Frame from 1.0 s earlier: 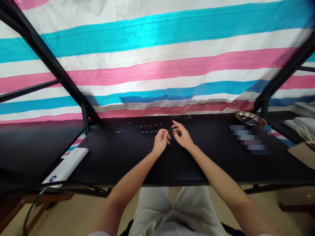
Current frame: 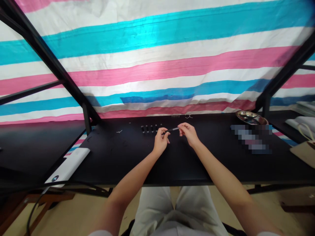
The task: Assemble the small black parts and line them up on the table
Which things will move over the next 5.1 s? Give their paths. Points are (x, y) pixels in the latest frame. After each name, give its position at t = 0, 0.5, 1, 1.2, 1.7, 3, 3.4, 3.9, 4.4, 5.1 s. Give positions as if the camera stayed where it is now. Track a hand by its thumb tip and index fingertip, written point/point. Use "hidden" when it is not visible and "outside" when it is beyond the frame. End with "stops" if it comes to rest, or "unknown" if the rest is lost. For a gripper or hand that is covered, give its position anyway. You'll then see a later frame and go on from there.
small black strap with metal clasp: (173, 130) (170, 130) (169, 132) (170, 132) (170, 131) (186, 117) stops
left hand: (168, 133)/(166, 131) (170, 133)/(168, 132) (170, 133)/(168, 132) (170, 133)/(168, 132) (170, 133)/(168, 131) (170, 135)/(171, 135) (171, 136)/(172, 136) (171, 137)/(173, 137) (172, 138)/(174, 137) (163, 134)/(160, 122)
right hand: (179, 126)/(180, 127) (175, 129)/(174, 128) (174, 130)/(173, 130) (173, 132)/(172, 131) (173, 135)/(172, 135) (186, 119)/(187, 120) (189, 121)/(188, 121) (189, 121)/(189, 119) (192, 122)/(194, 121) (193, 122)/(193, 121)

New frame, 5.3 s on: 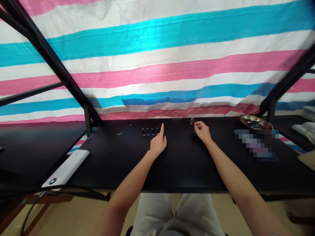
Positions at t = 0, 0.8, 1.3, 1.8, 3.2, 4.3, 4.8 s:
small black strap with metal clasp: (162, 130) (162, 130) (161, 131) (165, 135) (176, 140) stops
left hand: (165, 138)/(162, 125) (165, 138)/(167, 139) (165, 140)/(163, 141) (165, 138)/(163, 137) (172, 139)/(172, 138) (169, 136)/(171, 142) (170, 135)/(171, 139)
right hand: (195, 125)/(195, 125) (189, 128)/(188, 126) (166, 130)/(160, 131) (170, 134)/(168, 134) (180, 138)/(179, 136) stops

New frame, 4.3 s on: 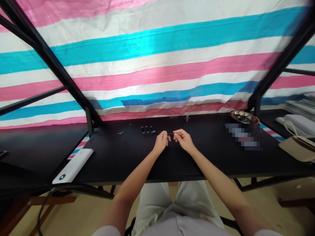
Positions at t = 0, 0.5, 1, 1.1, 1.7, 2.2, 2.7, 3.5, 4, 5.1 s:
small black strap with metal clasp: (170, 133) (171, 133) (172, 132) (172, 132) (172, 133) (174, 130) (171, 134) (172, 139) (179, 131) (183, 120)
left hand: (166, 131)/(168, 137) (167, 130)/(168, 135) (170, 134)/(169, 132) (170, 134)/(169, 132) (169, 133)/(168, 134) (165, 130)/(164, 132) (172, 135)/(169, 136) (175, 142)/(170, 140) (172, 139)/(170, 140) (172, 140)/(170, 142)
right hand: (175, 134)/(174, 133) (176, 135)/(175, 133) (177, 134)/(176, 132) (176, 135)/(176, 133) (176, 134)/(176, 133) (179, 132)/(179, 130) (173, 139)/(173, 138) (171, 143)/(173, 144) (178, 133)/(180, 133) (183, 122)/(184, 123)

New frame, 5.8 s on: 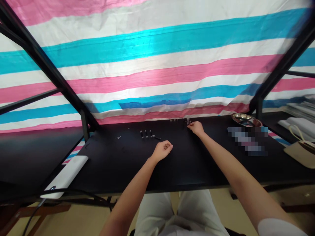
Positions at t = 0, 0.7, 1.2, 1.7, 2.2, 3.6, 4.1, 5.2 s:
small black strap with metal clasp: (157, 138) (154, 137) (163, 136) (174, 134) (170, 138) (170, 146) (169, 151) (189, 125)
left hand: (172, 146)/(172, 149) (163, 142)/(165, 137) (159, 139)/(161, 139) (175, 134)/(175, 133) (167, 138)/(166, 135) (170, 149)/(169, 150) (165, 150)/(168, 154) (168, 140)/(167, 141)
right hand: (188, 126)/(189, 127) (188, 130)/(191, 126) (193, 134)/(195, 130) (184, 134)/(183, 132) (176, 137)/(175, 137) (172, 149)/(172, 148) (170, 152)/(170, 153) (189, 128)/(189, 128)

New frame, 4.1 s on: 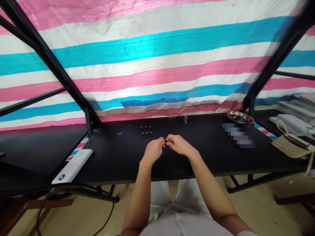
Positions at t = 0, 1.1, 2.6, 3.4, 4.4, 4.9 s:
small black strap with metal clasp: (166, 141) (185, 121) stops
small black strap with metal clasp: (150, 129) (150, 129) (150, 129) (150, 129) (155, 128) (164, 130)
left hand: (163, 142)/(165, 146) (166, 134)/(165, 136) (170, 140)/(171, 141) (171, 139)/(171, 141) (157, 130)/(156, 132) (164, 129)/(164, 130)
right hand: (168, 144)/(168, 144) (186, 124)/(186, 124) (186, 125)/(186, 126) (185, 125)/(186, 125) (175, 132)/(174, 132) (167, 133)/(168, 134)

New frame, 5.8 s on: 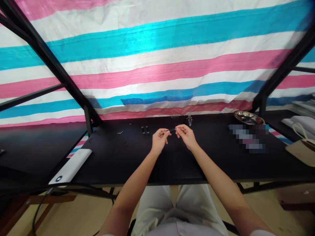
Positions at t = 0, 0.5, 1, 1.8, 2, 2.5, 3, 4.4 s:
small black strap with metal clasp: (172, 130) (174, 128) (172, 130) (173, 131) (172, 132) (170, 131) (169, 135) (188, 126)
right hand: (177, 129)/(176, 129) (181, 127)/(180, 126) (176, 132)/(177, 131) (175, 133)/(174, 131) (174, 134)/(172, 133) (171, 135)/(171, 134) (170, 138)/(170, 137) (187, 127)/(188, 128)

